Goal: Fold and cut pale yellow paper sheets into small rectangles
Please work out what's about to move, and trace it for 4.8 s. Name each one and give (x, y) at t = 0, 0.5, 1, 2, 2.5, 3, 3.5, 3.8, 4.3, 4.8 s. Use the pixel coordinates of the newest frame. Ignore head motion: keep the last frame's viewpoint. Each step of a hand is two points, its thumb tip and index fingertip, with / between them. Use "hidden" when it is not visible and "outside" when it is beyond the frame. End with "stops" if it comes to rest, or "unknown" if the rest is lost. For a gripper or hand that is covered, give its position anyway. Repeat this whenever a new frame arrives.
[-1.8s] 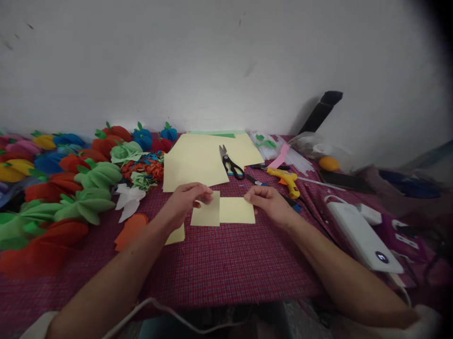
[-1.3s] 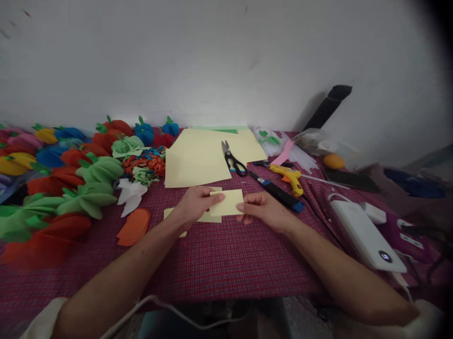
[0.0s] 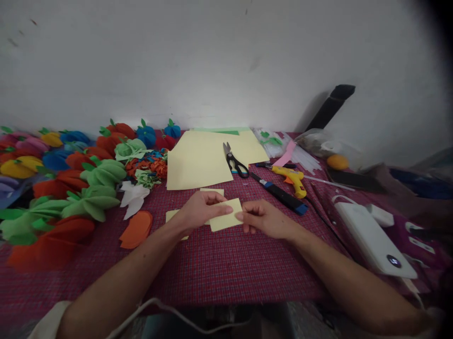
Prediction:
folded pale yellow paper rectangle: (226, 215) (229, 228) (235, 222) (233, 225) (234, 231) (241, 208) (233, 204) (233, 208) (231, 203) (222, 197)
left hand: (231, 208)/(229, 209) (238, 217)/(231, 224) (231, 210)/(223, 222) (231, 211)/(229, 221) (234, 216)/(229, 227) (225, 206)/(234, 188) (230, 209)/(229, 217) (231, 209)/(228, 221) (233, 209)/(233, 217) (227, 206)/(226, 215)
right hand: (237, 216)/(243, 226) (238, 213)/(240, 219) (243, 207)/(247, 214) (240, 208)/(242, 215) (240, 215)/(244, 220) (249, 198)/(251, 201) (245, 199)/(245, 203) (247, 197)/(246, 204) (238, 212)/(237, 217) (247, 201)/(249, 206)

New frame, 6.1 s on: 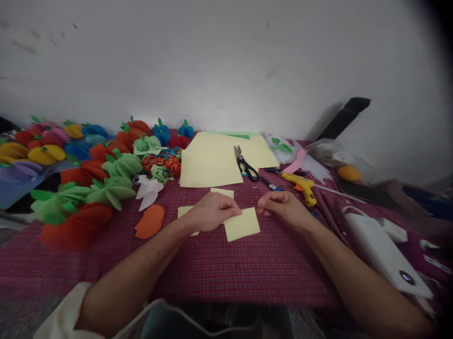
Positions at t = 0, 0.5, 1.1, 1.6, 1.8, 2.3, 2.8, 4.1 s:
folded pale yellow paper rectangle: (241, 224) (230, 203) (187, 222) (188, 222) (188, 222) (184, 222) (186, 222) (196, 213)
left hand: (241, 210)/(236, 220) (220, 204)/(223, 202) (160, 221)/(173, 208) (173, 244)/(188, 230) (173, 246)/(189, 231) (184, 260)/(187, 233) (185, 270)/(184, 241) (186, 218)/(187, 214)
right hand: (260, 202)/(258, 208) (242, 191)/(240, 194) (189, 210)/(190, 208) (189, 211)/(189, 209) (190, 210)/(189, 208) (186, 227)/(176, 224) (188, 220)/(182, 217) (194, 211)/(195, 205)

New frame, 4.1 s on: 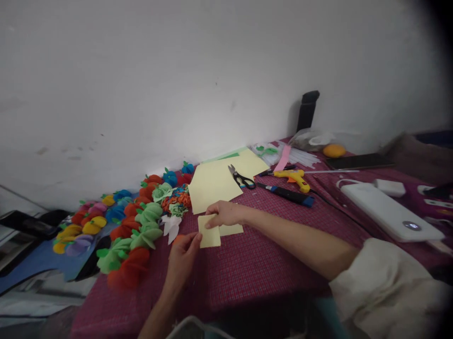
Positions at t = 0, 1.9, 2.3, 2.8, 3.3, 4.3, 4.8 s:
folded pale yellow paper rectangle: (209, 231) (223, 217) (222, 227) (221, 224) (222, 229) (234, 204) (221, 232)
stack of folded pale yellow rectangles: (209, 232) (223, 217) (223, 227) (221, 224) (222, 229) (233, 204) (222, 232)
left hand: (202, 236)/(204, 234) (212, 215)/(217, 214) (218, 220)/(221, 223) (216, 220)/(218, 224) (218, 221)/(221, 225) (208, 217)/(212, 223) (218, 224)/(219, 230)
right hand: (206, 229)/(207, 225) (220, 202)/(224, 205) (215, 216)/(217, 217) (224, 203)/(227, 205) (218, 219)/(220, 220) (231, 198)/(234, 196) (219, 219)/(221, 220)

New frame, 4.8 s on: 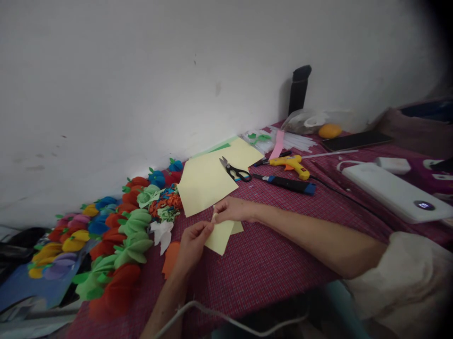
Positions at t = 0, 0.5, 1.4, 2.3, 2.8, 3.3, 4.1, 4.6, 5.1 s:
folded pale yellow paper rectangle: (219, 236) (215, 235) (220, 235) (223, 225) (223, 233) (223, 236) (222, 234) (219, 232) (222, 224)
stack of folded pale yellow rectangles: (219, 237) (215, 236) (220, 236) (223, 226) (223, 234) (223, 237) (223, 235) (219, 233) (222, 225)
left hand: (214, 227)/(216, 234) (211, 227)/(213, 235) (215, 227)/(216, 236) (206, 222)/(213, 227) (217, 226)/(217, 237) (216, 224)/(217, 236) (216, 227)/(217, 236) (213, 227)/(214, 237) (211, 226)/(215, 238)
right hand: (215, 222)/(217, 223) (224, 197)/(227, 198) (217, 210)/(221, 212) (216, 212)/(222, 212) (216, 218)/(220, 220) (215, 221)/(220, 223) (212, 221)/(218, 224) (221, 202)/(227, 204) (217, 207)/(224, 209)

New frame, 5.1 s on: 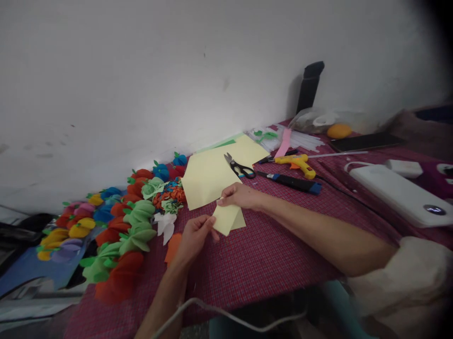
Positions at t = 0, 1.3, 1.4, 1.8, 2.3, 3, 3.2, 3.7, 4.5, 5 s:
folded pale yellow paper rectangle: (225, 218) (209, 235) (203, 239) (201, 234) stops
pale yellow paper square: (237, 218) (237, 218) (237, 218) (237, 218) (228, 208) (240, 198) (233, 199) (242, 204) (243, 209) (243, 209)
stack of folded pale yellow rectangles: (225, 218) (209, 236) (203, 239) (200, 234) stops
left hand: (214, 219)/(217, 231) (150, 253)/(140, 242) (152, 255)/(142, 244) (163, 257)/(157, 245) (202, 218)/(205, 216) (231, 200)/(235, 202) (227, 201)/(231, 203) (234, 207)/(238, 203) (232, 208)/(235, 205) (232, 209)/(234, 206)
right hand: (221, 201)/(228, 203) (210, 227)/(209, 225) (205, 232)/(204, 229) (218, 221)/(215, 215) (237, 210)/(237, 211) (245, 205)/(245, 205) (247, 211)/(250, 215) (248, 201)/(245, 206) (249, 203)/(243, 206) (252, 201)/(244, 206)

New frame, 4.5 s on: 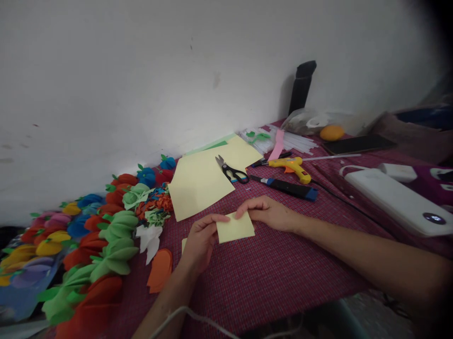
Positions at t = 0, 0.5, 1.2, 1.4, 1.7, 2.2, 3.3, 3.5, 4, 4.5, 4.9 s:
pale yellow paper square: (236, 227) (236, 227) (233, 221) (229, 216) (227, 216) (227, 218) (239, 241) (240, 244) (227, 233) (238, 241) (244, 216)
left hand: (223, 223)/(227, 219) (223, 224)/(226, 219) (233, 224)/(234, 218) (229, 221)/(229, 214) (227, 220)/(227, 213) (223, 216)/(223, 212) (239, 230)/(238, 235) (238, 230)/(240, 237) (222, 223)/(222, 230) (234, 227)/(236, 237) (213, 215)/(221, 224)
right hand: (243, 216)/(236, 220) (245, 214)/(237, 220) (241, 217)/(234, 207) (240, 215)/(243, 223) (240, 222)/(243, 230) (240, 225)/(244, 232) (241, 231)/(246, 236) (241, 232)/(248, 238) (246, 212)/(249, 218) (240, 224)/(245, 228) (247, 204)/(253, 209)

